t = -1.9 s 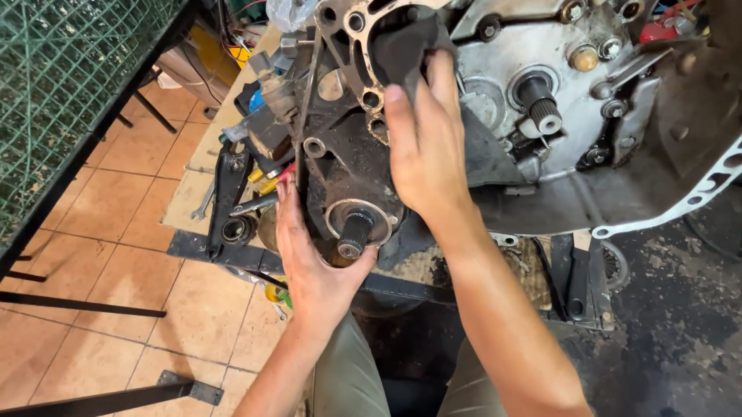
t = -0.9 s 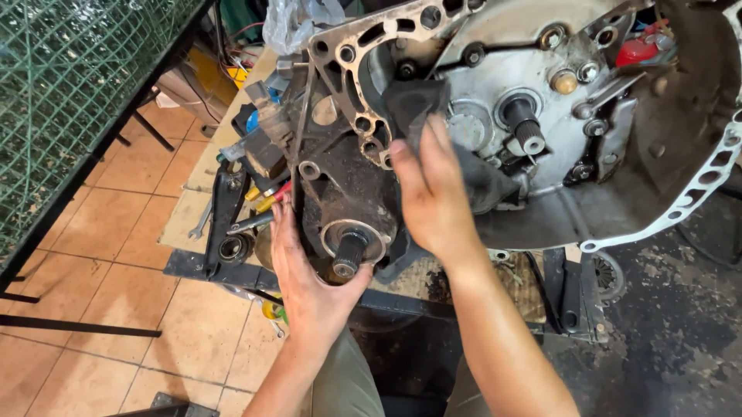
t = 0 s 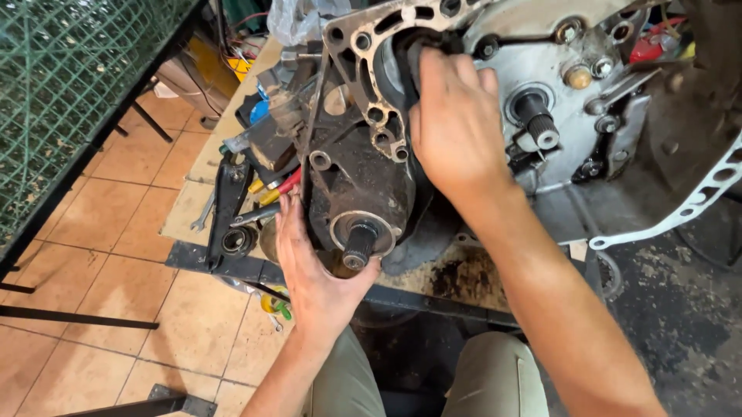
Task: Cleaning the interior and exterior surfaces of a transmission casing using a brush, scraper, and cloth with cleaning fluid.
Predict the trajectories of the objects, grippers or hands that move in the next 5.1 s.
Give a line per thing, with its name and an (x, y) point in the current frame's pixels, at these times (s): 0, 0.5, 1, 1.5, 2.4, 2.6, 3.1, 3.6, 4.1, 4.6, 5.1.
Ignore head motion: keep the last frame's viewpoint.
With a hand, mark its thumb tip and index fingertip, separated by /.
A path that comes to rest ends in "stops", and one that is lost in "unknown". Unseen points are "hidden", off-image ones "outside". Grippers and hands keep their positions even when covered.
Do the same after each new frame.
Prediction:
dark gray cleaning cloth: (420, 75) (415, 103) (427, 125) (474, 108) (505, 98) (505, 100) (497, 78) (464, 36) (456, 38) (484, 39) (503, 46)
right hand: (434, 104)/(430, 65) (439, 89)/(422, 75) (450, 104)/(438, 60) (413, 105)/(453, 47) (439, 90)/(490, 32) (440, 83)/(496, 24) (460, 86)/(456, 70) (437, 66)/(400, 19) (451, 79)/(405, 40) (486, 84)/(434, 38) (564, 22)/outside

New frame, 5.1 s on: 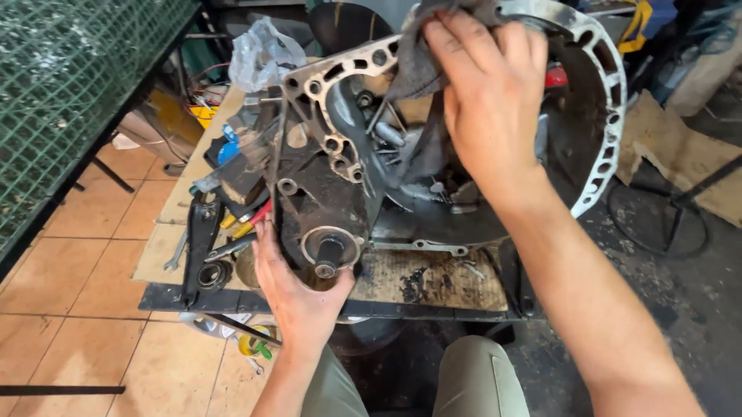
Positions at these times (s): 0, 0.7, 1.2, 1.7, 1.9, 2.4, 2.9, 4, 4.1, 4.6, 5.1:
dark gray cleaning cloth: (427, 81) (441, 86) (448, 97) (457, 120) (469, 123) (464, 125) (506, 138) (478, 124) (484, 124) (524, 141) (529, 129)
right hand: (467, 62)/(433, 25) (470, 73)/(459, 62) (460, 70)/(462, 63) (491, 68)/(477, 60) (514, 70)/(498, 76) (499, 82)/(487, 81) (548, 112)/(557, 100) (509, 98)/(520, 67) (515, 102)/(528, 73) (571, 125)/(591, 86) (572, 114)/(581, 66)

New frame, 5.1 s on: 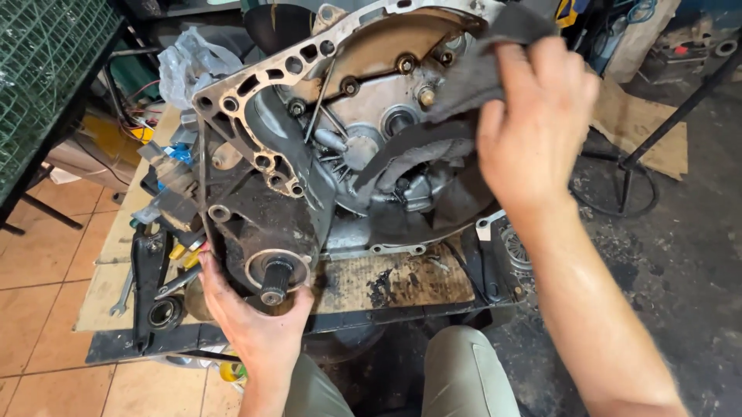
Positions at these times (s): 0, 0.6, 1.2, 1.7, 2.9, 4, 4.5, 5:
dark gray cleaning cloth: (464, 116) (435, 123) (502, 184) (488, 211) (522, 235) (444, 229) (445, 239) (434, 223)
right hand: (502, 96)/(503, 46) (468, 92)/(473, 43) (551, 159)/(556, 147) (532, 197)/(541, 176) (526, 167)/(501, 142) (418, 200)/(413, 176) (417, 204)/(415, 166) (416, 204)/(418, 167)

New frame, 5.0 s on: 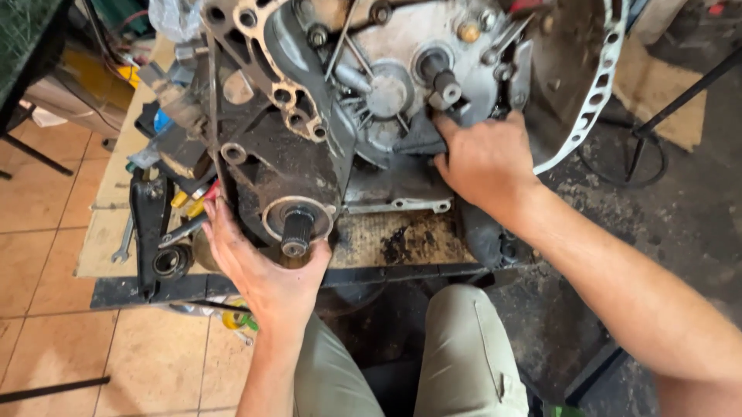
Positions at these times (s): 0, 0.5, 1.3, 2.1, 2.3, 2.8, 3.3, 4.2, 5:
dark gray cleaning cloth: (452, 180) (465, 189) (454, 211) (439, 238) (440, 257) (463, 188) (458, 197) (461, 197) (456, 207)
left hand: (312, 237)/(217, 208) (315, 234)/(219, 208) (357, 287)/(266, 274) (429, 249)/(427, 235) (450, 254)/(451, 239) (460, 142)/(461, 132) (446, 147)/(447, 129) (446, 165)/(445, 141) (440, 165)/(446, 114)
right hand: (435, 158)/(440, 117) (439, 158)/(436, 118) (468, 218)/(451, 187) (460, 267)/(478, 209) (454, 266)/(459, 234) (486, 152)/(487, 144) (455, 143)/(462, 121) (455, 140)/(463, 119) (449, 126)/(449, 94)

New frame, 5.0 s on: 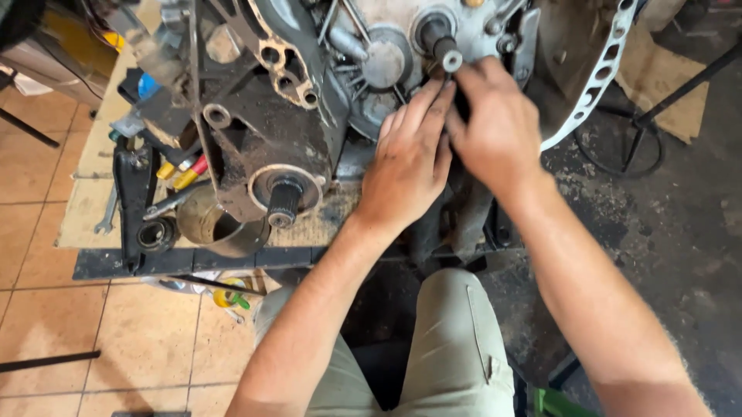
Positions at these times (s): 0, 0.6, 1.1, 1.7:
left hand: (442, 141)/(452, 85) (435, 144)/(443, 84) (437, 136)/(454, 88) (434, 133)/(447, 104)
right hand: (453, 100)/(455, 65) (459, 103)/(443, 69) (459, 105)/(468, 57) (456, 123)/(458, 82)

